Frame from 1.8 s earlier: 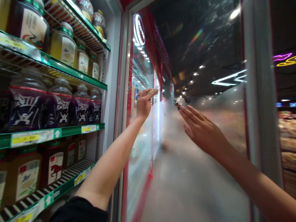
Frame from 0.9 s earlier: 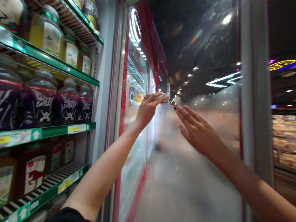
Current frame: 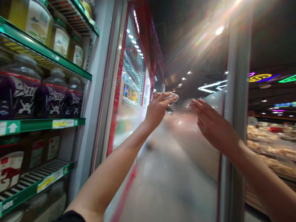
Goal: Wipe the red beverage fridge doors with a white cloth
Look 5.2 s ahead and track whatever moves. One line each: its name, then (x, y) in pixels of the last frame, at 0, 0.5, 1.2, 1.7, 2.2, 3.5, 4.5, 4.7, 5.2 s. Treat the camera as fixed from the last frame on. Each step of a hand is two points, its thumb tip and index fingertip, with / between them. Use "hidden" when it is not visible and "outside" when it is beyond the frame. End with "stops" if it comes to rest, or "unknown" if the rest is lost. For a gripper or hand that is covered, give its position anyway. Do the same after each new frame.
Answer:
white cloth: (172, 97) (181, 94) (189, 100) (203, 100) (214, 97) (221, 102) (218, 111) (204, 103) (182, 102)
glass fridge door: (170, 116) (170, 117) (170, 119) (169, 121) (168, 120) (167, 123) (165, 124) (166, 125) (168, 124)
left hand: (166, 101)/(177, 97) (173, 97)/(187, 92) (184, 105)/(197, 100) (194, 103)/(209, 100) (204, 99)/(220, 98) (214, 107)/(227, 103) (211, 116)/(224, 113) (197, 105)/(210, 105) (177, 103)/(188, 104)
right hand: (199, 118)/(189, 102) (213, 122)/(205, 104) (219, 124)/(209, 106) (225, 123)/(219, 106) (228, 124)/(224, 105) (234, 130)/(224, 116) (234, 131)/(227, 114) (234, 131)/(226, 115) (211, 132)/(201, 115)

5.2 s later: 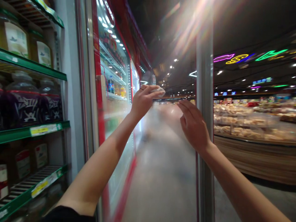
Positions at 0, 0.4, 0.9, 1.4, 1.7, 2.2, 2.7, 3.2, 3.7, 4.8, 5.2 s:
white cloth: (159, 92) (151, 102) (138, 101) (125, 102) (119, 100) (109, 100) (97, 101) (101, 111) (96, 105) (93, 109) (94, 109)
glass fridge door: (149, 114) (149, 116) (147, 116) (144, 115) (143, 115) (142, 116) (140, 116) (139, 118) (137, 118) (130, 123) (132, 123)
left hand: (155, 93)/(164, 93) (148, 103)/(155, 103) (134, 103)/(142, 101) (121, 104)/(128, 101) (114, 103)/(123, 99) (105, 102)/(113, 100) (97, 103)/(101, 99) (100, 107)/(101, 104) (92, 122)/(87, 110) (95, 123)/(90, 112) (95, 123)/(90, 112)
right hand: (184, 115)/(174, 102) (172, 116)/(160, 104) (154, 116)/(143, 104) (138, 118)/(127, 106) (132, 118)/(122, 107) (128, 119)/(118, 108) (125, 121)/(114, 111) (100, 105)/(100, 102) (100, 107)/(92, 107) (93, 114)/(89, 114) (95, 114)/(91, 115)

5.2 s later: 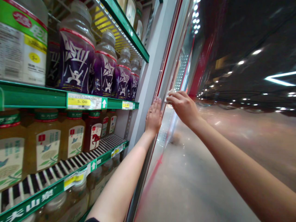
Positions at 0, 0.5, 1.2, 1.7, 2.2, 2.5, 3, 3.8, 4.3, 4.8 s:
white cloth: (169, 96) (176, 96) (187, 100) (201, 99) (218, 98) (221, 103) (241, 108) (291, 107) outside outside
glass fridge door: (217, 126) (224, 129) (240, 130) (246, 137) (254, 139) (259, 143) (261, 139) (258, 139) (250, 137) (241, 137)
left hand: (161, 111)/(160, 98) (160, 111)/(161, 98) (178, 128)/(179, 114) (190, 132)/(196, 118) (198, 135)/(204, 119) (202, 134)/(210, 118) (211, 136)/(223, 118) (242, 147)/(259, 127) (261, 153)/(287, 135) (292, 168)/outside
right hand: (169, 102)/(164, 102) (177, 101)/(169, 99) (187, 107)/(179, 105) (202, 106)/(191, 107) (218, 105)/(206, 103) (219, 109)/(209, 109) (241, 114)/(231, 110) (282, 113)/(281, 109) outside outside

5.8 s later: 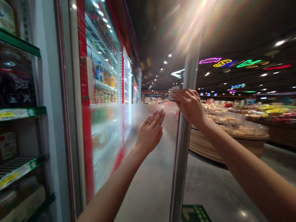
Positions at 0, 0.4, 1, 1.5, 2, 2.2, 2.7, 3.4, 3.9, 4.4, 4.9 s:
white cloth: (174, 93) (178, 92) (178, 101) (179, 102) (175, 102) (178, 101) (173, 104) (162, 103) (156, 102) (152, 101) (148, 101)
glass fridge door: (135, 112) (135, 113) (133, 116) (134, 117) (133, 116) (133, 117) (134, 118) (134, 116) (132, 117) (129, 117) (129, 117)
left hand: (160, 127)/(166, 111) (159, 130)/(165, 115) (152, 137)/(155, 120) (151, 134)/(154, 118) (153, 137)/(155, 119) (152, 137)/(154, 120) (149, 136)/(152, 119) (143, 137)/(146, 120) (137, 138)/(139, 121) (136, 138)/(138, 121) (132, 138)/(132, 121)
right hand: (175, 100)/(169, 97) (179, 100)/(173, 100) (181, 106)/(175, 107) (179, 107)/(175, 105) (177, 107)/(172, 106) (178, 106)/(174, 104) (174, 110)/(169, 107) (166, 105)/(162, 104) (159, 105)/(156, 104) (156, 105)/(152, 105) (151, 104)/(148, 103)

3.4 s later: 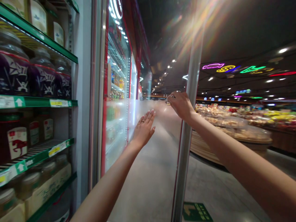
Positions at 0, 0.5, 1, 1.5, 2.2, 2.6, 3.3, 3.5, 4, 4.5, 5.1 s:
white cloth: (168, 100) (163, 100) (160, 99) (157, 98) (150, 101) (148, 101) (136, 99) (138, 99) (130, 97) (127, 96) (121, 102)
left hand: (152, 127)/(155, 113) (147, 128)/(149, 114) (147, 127)/(149, 114) (143, 127)/(143, 114) (138, 128)/(138, 114) (134, 129)/(134, 115) (131, 126)/(131, 111) (128, 125)/(127, 110) (122, 128)/(121, 114) (118, 129)/(118, 115) (113, 126)/(111, 111)
right hand: (172, 102)/(168, 101) (166, 102)/(163, 101) (163, 102)/(160, 101) (160, 100)/(157, 100) (152, 104)/(150, 104) (149, 103)/(148, 104) (137, 101)/(137, 102) (138, 100)/(137, 101) (131, 100)/(129, 101) (127, 98)/(126, 100) (121, 104)/(121, 106)

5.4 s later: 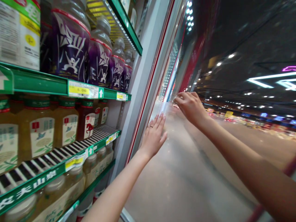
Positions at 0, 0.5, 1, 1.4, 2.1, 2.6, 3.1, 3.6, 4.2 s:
white cloth: (176, 99) (170, 100) (165, 100) (159, 97) (159, 97) (163, 113) (152, 104) (150, 104) (153, 104)
glass fridge door: (213, 126) (209, 127) (205, 127) (203, 127) (201, 127) (214, 128) (214, 128) (214, 128) (226, 131)
left hand: (164, 132)/(166, 116) (161, 129)/(161, 114) (155, 127)/(155, 112) (153, 126)/(153, 112) (150, 127)/(149, 113) (166, 118)/(164, 107) (152, 107)/(155, 102) (154, 108)/(155, 104) (156, 108)/(158, 105)
right hand: (176, 102)/(174, 104) (171, 103)/(168, 104) (166, 102)/(163, 103) (159, 99)/(158, 101) (158, 97)/(157, 99) (165, 112)/(164, 110) (178, 135)/(172, 127) (188, 147)/(179, 139) (194, 144)/(197, 128)

